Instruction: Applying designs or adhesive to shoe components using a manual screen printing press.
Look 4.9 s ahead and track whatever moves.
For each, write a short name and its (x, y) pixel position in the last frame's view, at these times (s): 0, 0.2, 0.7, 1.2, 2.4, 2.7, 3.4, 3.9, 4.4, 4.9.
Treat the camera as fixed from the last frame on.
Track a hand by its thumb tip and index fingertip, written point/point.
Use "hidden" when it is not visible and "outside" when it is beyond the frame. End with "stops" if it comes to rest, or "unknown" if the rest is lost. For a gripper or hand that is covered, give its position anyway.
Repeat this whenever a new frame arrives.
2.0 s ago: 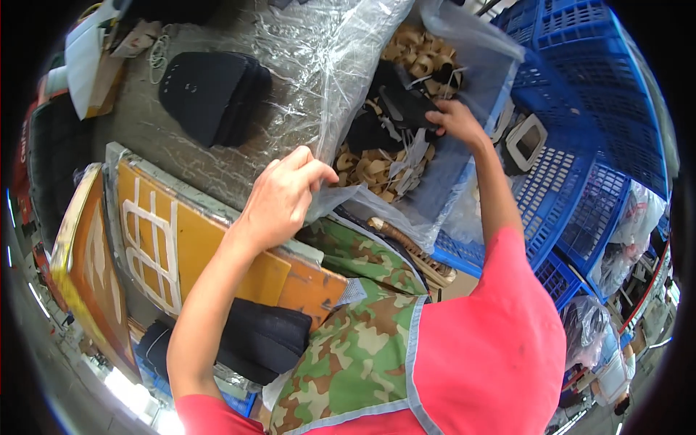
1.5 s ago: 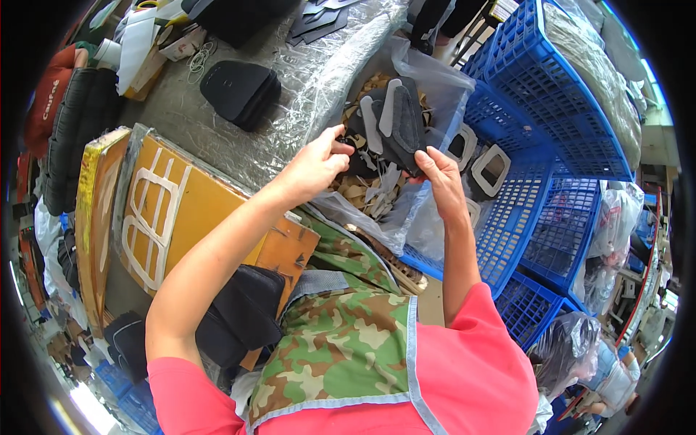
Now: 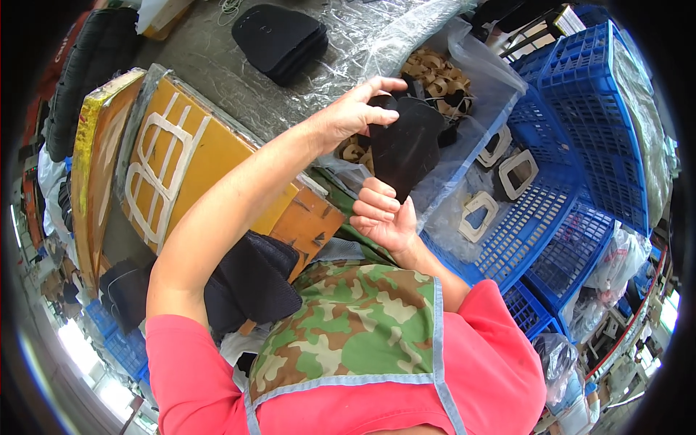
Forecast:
dark gray embossed shoe panel: (405, 141) (407, 150) (404, 140) (406, 135) (379, 131) (378, 134) (385, 136) (379, 139) (379, 142) (385, 148)
small bunch of dark gray shoe panels: hidden hidden (438, 179) (435, 178) (396, 155) (395, 157) (401, 163) (404, 160) (408, 161) (443, 169)
left hand: (399, 110)/(394, 80) (403, 125)/(409, 115) (390, 126)/(422, 115) (396, 121)/(421, 106) (384, 142)/(386, 123) (380, 143)/(383, 126) (380, 138)/(387, 139) (375, 136)/(383, 136) stops
right hand: (388, 182)/(396, 197) (392, 185)/(399, 206) (408, 188)/(407, 209) (403, 177)/(407, 201) (433, 155)/(413, 154) (421, 148)/(413, 142) (424, 146)/(413, 152) (429, 149)/(419, 149) (432, 151)/(424, 154) (462, 157)/(453, 154)

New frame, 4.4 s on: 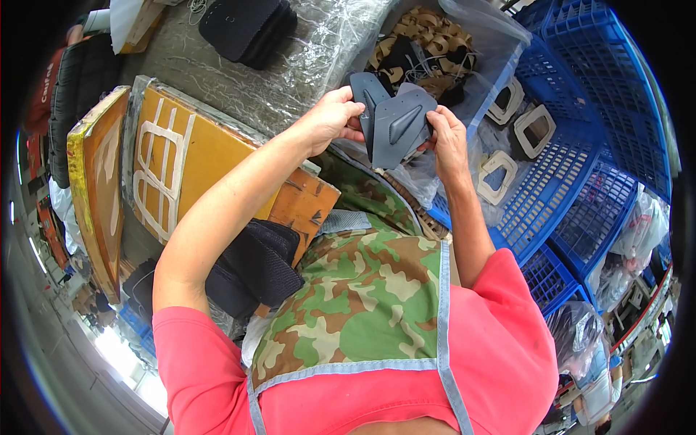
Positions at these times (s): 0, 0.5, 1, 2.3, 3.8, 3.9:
small bunch of dark gray shoe panels: (405, 125) (446, 130) (447, 134) (459, 108) hidden hidden
left hand: (365, 103)/(375, 104) (364, 107)/(375, 101) (362, 107)/(373, 100) (361, 108)/(371, 102) (194, 310)/(190, 287) (195, 316)/(191, 293)
right hand: (430, 111)/(421, 116) (465, 115)/(455, 112) (464, 113)/(452, 109) (482, 110)/(474, 101) outside outside

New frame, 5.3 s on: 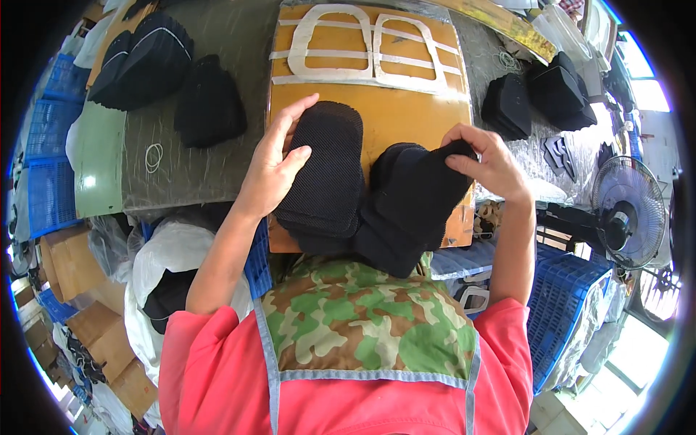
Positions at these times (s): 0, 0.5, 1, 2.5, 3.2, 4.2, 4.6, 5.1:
black mesh shoe tongue piece: (433, 187) (460, 128) (404, 46) stops
black mesh shoe tongue piece: (324, 165) (317, 176) (331, 192) (334, 46) (338, 48) (340, 50) (341, 47) (332, 43)
left hand: (312, 150)/(314, 105) (307, 153)/(314, 106) (320, 180)/(337, 156) (358, 42)/(342, 14) (346, 38)/(349, 18) (339, 41)/(341, 17) (339, 42)/(343, 20) (353, 66)/(385, 67)
right hand: (449, 164)/(443, 147) (461, 88)/(453, 78) (396, 21)/(403, 8) (379, 45)/(389, 19) (395, 50)/(402, 27) (391, 47)/(398, 30) (400, 37)/(402, 32) (404, 40)/(405, 31)

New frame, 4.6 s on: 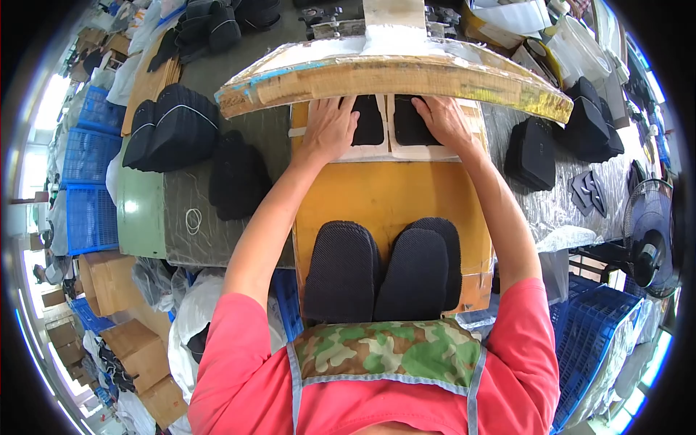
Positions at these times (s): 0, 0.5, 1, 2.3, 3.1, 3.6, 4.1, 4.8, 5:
wooden screen printing frame: (396, 74) (396, 74) (396, 74) (366, 109) (373, 105) (367, 112) (387, 73) (415, 64) (415, 64)
flat pale squeegee: (394, 20) (394, 20) (394, 20) (408, 125) (344, 60) (367, 41) (376, 15) stops
stack of printed black shoe tongues: (531, 153) (531, 153) (531, 153) (531, 153) (531, 153) (531, 153) (531, 153) (534, 152) (517, 120)
left hand: (355, 114)/(356, 90) (370, 141)/(402, 139) (283, 133)/(294, 112) (294, 191)/(301, 189) (304, 185)/(311, 181) (302, 190)/(307, 183) (252, 117)/(232, 71) (399, 197)/(419, 170) (416, 215)/(440, 194)
right hand: (415, 100)/(417, 93) (419, 102)/(420, 91) (420, 108)/(419, 93) (429, 113)/(423, 109) (363, 67)/(353, 58) (392, 31)/(384, 19) (574, 141)/(573, 134) (523, 175)/(544, 154) (507, 147)/(532, 128)

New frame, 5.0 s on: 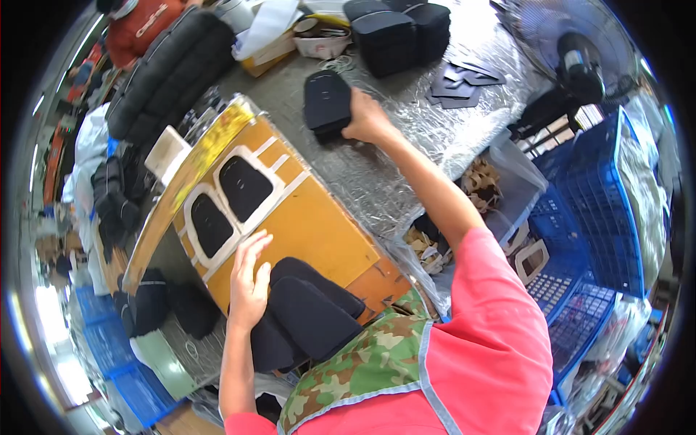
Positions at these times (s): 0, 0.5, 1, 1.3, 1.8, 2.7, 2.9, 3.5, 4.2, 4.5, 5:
stack of printed black shoe tongues: (327, 104) (315, 93) stops
pile of dark gray shoe panels: (462, 84) (462, 84) (450, 90) (442, 93) (436, 103) (426, 137) (431, 116) (442, 94) (403, 154) (415, 137) (414, 139)
left hand: (267, 266)/(270, 240) (209, 316)/(211, 302) (213, 398)/(207, 389) (198, 370)/(192, 359) (212, 306)/(217, 292) (431, 158)/(423, 144) (427, 157)/(422, 143) (387, 167)/(397, 156) (376, 164)/(382, 128) (390, 151)/(392, 128) (384, 153)/(372, 104)
right hand: (348, 129)/(356, 91) (456, 67)/(459, 57) (483, 58)/(480, 54) (462, 89)/(468, 81) (446, 104)/(452, 80) (434, 138)/(440, 115) (440, 118)/(441, 95) (459, 94)/(438, 74) (427, 162)/(425, 136) (435, 143)/(437, 126) (446, 130)/(438, 123)

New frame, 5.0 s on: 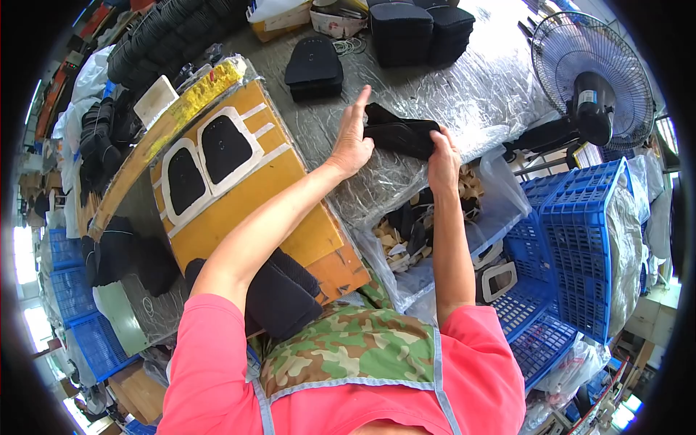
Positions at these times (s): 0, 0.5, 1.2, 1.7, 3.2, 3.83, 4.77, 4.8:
pile of dark gray shoe panels: (400, 133) (398, 133) (402, 137) (396, 139) (391, 149) (389, 153) (396, 157) (396, 157)
dark gray embossed shoe panel: hidden hidden hidden (444, 107) (377, 127) stops
dark gray embossed shoe panel: hidden hidden hidden hidden (444, 117) (411, 119) stops
left hand: (369, 141)/(366, 90) (359, 145)/(369, 107) (358, 146)/(377, 114) (355, 151)/(378, 118) (356, 158)/(363, 142) (357, 159)/(363, 146) (356, 161)/(362, 152) (356, 162)/(362, 153)
right hand: (437, 131)/(430, 122) (432, 131)/(436, 116) (444, 138)/(444, 129) (469, 122)/(468, 113) (450, 136)/(450, 128) (409, 145)/(397, 140) (425, 141)/(422, 132) (428, 137)/(423, 127)

